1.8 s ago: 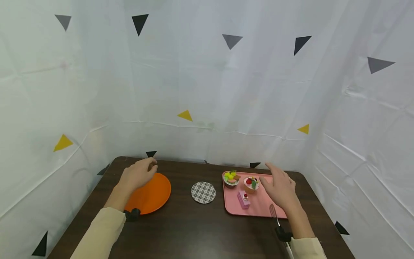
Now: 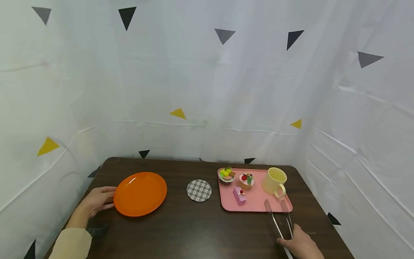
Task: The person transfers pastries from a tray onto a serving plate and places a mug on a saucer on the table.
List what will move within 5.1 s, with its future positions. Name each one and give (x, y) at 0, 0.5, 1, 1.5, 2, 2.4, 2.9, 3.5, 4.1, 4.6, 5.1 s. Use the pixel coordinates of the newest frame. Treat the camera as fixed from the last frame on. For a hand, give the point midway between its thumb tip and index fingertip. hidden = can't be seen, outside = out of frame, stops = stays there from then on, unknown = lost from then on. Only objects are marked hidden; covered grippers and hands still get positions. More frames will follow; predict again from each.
metal tongs: (285, 231) (284, 231) (284, 229) (275, 224) (269, 223) (263, 225) (262, 225) (264, 225) (264, 226) (260, 224) (252, 217)
pink cake slice: (240, 196) (240, 196) (240, 196) (240, 196) (240, 196) (240, 196) (240, 196) (240, 195) (239, 194) (235, 191) (227, 184)
right hand: (285, 231) (287, 235) (281, 225) (268, 215) (261, 214) (257, 217) (258, 216) (260, 215) (260, 214) (257, 212) (248, 205)

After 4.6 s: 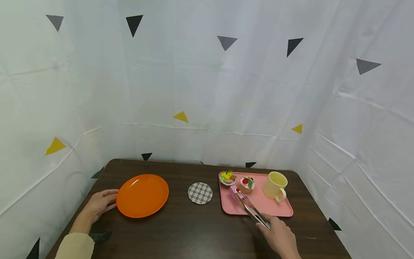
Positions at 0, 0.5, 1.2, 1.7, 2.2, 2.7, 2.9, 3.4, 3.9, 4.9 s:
metal tongs: (258, 218) (250, 210) (234, 198) (217, 189) (200, 187) (186, 190) (183, 189) (180, 192) (179, 194) (185, 192)
pink cake slice: (236, 194) (228, 187) (212, 175) (194, 169) (176, 168) (161, 174) (159, 175) (156, 180) (155, 183) (154, 184)
right hand: (257, 215) (249, 208) (234, 196) (218, 188) (202, 185) (188, 188) (185, 188) (181, 191) (180, 194) (185, 189)

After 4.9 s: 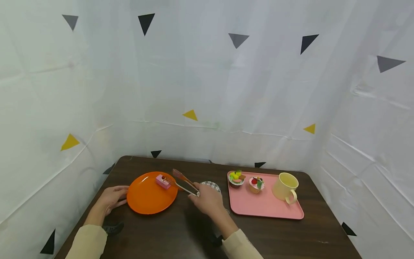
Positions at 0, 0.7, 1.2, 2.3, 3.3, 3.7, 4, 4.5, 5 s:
metal tongs: (193, 190) (209, 195) (231, 199) (258, 212) (255, 201) (253, 200) (251, 197) (247, 195) (248, 195)
right hand: (193, 187) (209, 191) (228, 195) (255, 211) (253, 200) (252, 200) (249, 193) (245, 191) (245, 193)

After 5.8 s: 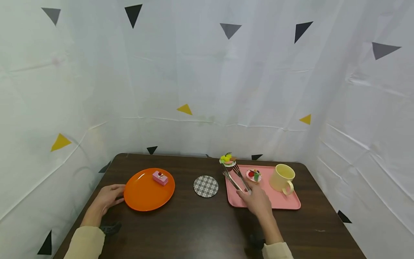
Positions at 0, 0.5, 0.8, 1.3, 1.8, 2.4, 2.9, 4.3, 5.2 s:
metal tongs: (243, 187) (223, 187) (209, 187) (186, 190) (167, 195) (161, 197) (160, 198) (171, 201) (215, 200)
cupcake with yellow fruit topping: (228, 161) (206, 160) (190, 159) (164, 165) (145, 172) (139, 178) stops
right hand: (241, 182) (222, 183) (209, 182) (186, 186) (169, 192) (162, 196) (161, 195) (170, 199) (216, 197)

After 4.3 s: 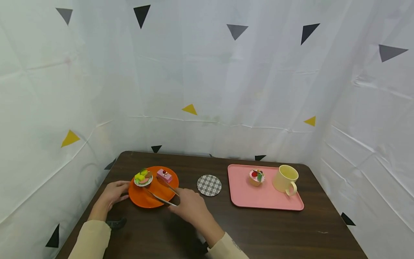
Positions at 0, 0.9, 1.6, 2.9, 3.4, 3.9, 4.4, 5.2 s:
metal tongs: (175, 199) (218, 199) (270, 205) (269, 198) (265, 195) (262, 192) (261, 191) (258, 186)
cupcake with strawberry and green leaf: (257, 177) (257, 177) (257, 177) (257, 177) (254, 172) (254, 172) (253, 171) (248, 165)
right hand: (174, 197) (219, 196) (268, 202) (268, 194) (264, 192) (260, 190) (258, 191) (255, 184)

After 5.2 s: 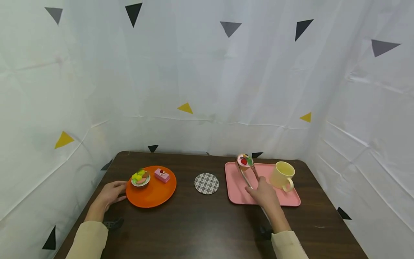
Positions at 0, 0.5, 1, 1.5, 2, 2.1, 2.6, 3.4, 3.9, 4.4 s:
metal tongs: (256, 183) (238, 181) (217, 182) (199, 187) (185, 194) (183, 197) (175, 203) stops
cupcake with strawberry and green leaf: (245, 162) (226, 158) (202, 158) (180, 165) (166, 174) (164, 176) (156, 185) stops
right hand: (252, 181) (236, 178) (215, 179) (196, 184) (184, 192) (182, 194) (175, 201) stops

